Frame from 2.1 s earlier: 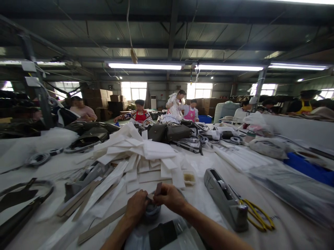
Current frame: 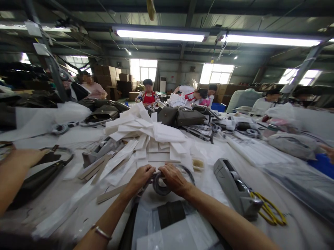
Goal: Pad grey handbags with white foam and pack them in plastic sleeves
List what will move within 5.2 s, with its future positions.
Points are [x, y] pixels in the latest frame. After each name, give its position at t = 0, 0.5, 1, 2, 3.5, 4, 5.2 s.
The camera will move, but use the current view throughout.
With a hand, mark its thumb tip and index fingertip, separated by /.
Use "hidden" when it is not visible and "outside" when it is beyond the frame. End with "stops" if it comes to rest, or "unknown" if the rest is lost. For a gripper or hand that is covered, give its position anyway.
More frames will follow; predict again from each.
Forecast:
grey handbag wrapped in foam and plastic: [172, 224] [174, 220] [174, 231] [175, 232] [176, 232] [175, 230] [174, 233]
short cardboard strip: [159, 168] [160, 163] [157, 163] [167, 172] [163, 177] [162, 175] [157, 184]
left hand: [157, 168]/[156, 174] [162, 165]/[160, 174] [163, 168]/[158, 174] [166, 177]/[163, 182] [162, 192]/[160, 181] [162, 191]/[160, 182] [159, 180]/[156, 178]
right hand: [164, 176]/[159, 174] [161, 175]/[155, 174] [163, 176]/[157, 177] [165, 184]/[168, 178] [163, 190]/[165, 187] [161, 186]/[162, 184] [159, 191]/[155, 182]

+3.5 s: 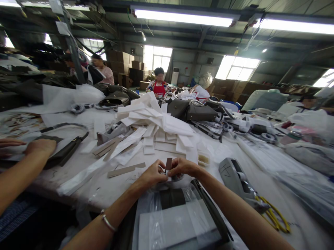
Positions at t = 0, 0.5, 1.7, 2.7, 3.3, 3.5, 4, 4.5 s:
grey handbag wrapped in foam and plastic: [175, 214] [175, 212] [174, 214] [170, 213] [170, 212] [171, 213] [173, 215] [168, 212]
short cardboard strip: [169, 165] [168, 163] [162, 170] [162, 166] [158, 168] [158, 166] hidden hidden
left hand: [166, 178]/[165, 168] [166, 177]/[164, 169] [164, 167]/[161, 165] [164, 166]/[159, 162] [163, 166]/[159, 162] [163, 166]/[159, 162] [162, 165]/[156, 162] [163, 166]/[155, 162]
right hand: [168, 176]/[169, 174] [165, 172]/[166, 171] [163, 176]/[160, 168] [163, 171]/[165, 175] [159, 168]/[162, 175] [153, 189]/[158, 195] [202, 202]/[197, 194] [255, 189]/[259, 198]

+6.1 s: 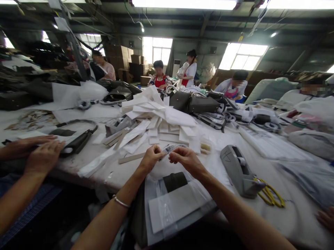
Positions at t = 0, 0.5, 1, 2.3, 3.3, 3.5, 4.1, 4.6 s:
grey handbag wrapped in foam and plastic: [176, 194] [179, 197] [177, 191] [180, 185] [172, 199] [169, 195] [229, 140] [233, 140]
left hand: [166, 153]/[160, 153] [163, 154]/[160, 155] [162, 155]/[158, 155] [161, 156]/[159, 149] [166, 153]/[165, 151] [166, 151]/[165, 150] [219, 98]/[218, 95] [192, 148]/[193, 150]
right hand: [170, 153]/[171, 157] [163, 152]/[168, 157] [164, 154]/[168, 155] [164, 150]/[163, 150] [209, 214]/[197, 221] [207, 204]/[192, 211] [255, 144]/[255, 144] [244, 139]/[248, 142]

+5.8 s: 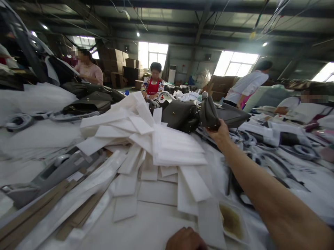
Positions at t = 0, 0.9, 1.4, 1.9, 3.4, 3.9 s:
grey handbag with gold clasp: [219, 114] outside outside outside outside outside

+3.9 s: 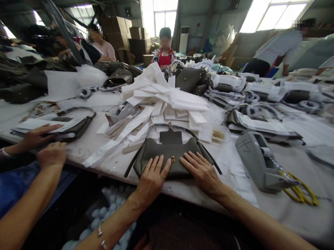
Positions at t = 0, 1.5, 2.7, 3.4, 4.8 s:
grey handbag with gold clasp: [172, 156] [172, 155] [169, 154] [170, 162] [172, 158]
white foam sheet: [188, 101] [188, 101] [184, 99] [172, 150] [173, 151]
left hand: [161, 173]/[172, 161] [172, 188]/[179, 168] [171, 167]/[176, 161] [173, 173]/[174, 170] [166, 159]/[170, 156]
right hand: [190, 170]/[181, 160] [173, 170]/[170, 157] [184, 99]/[185, 100] [161, 175]/[159, 159] [172, 161]/[168, 162]

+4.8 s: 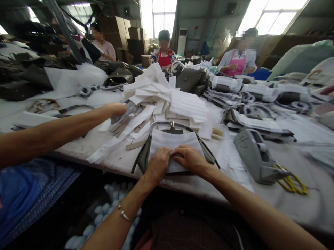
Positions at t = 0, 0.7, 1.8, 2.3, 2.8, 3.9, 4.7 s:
white foam sheet: [175, 147] [173, 146] [173, 147] [174, 148] [174, 152] [174, 156] [175, 161]
left hand: [168, 155]/[172, 152] [172, 158]/[173, 158] [175, 163]/[179, 161] [176, 158]/[176, 158] [172, 145]/[172, 143] [171, 140]/[168, 143] [160, 142]/[169, 142]
right hand: [174, 156]/[171, 157] [176, 156]/[175, 158] [181, 155]/[176, 156] [175, 147]/[174, 147] [175, 145]/[174, 143] [176, 138]/[181, 131] [174, 142]/[180, 147]

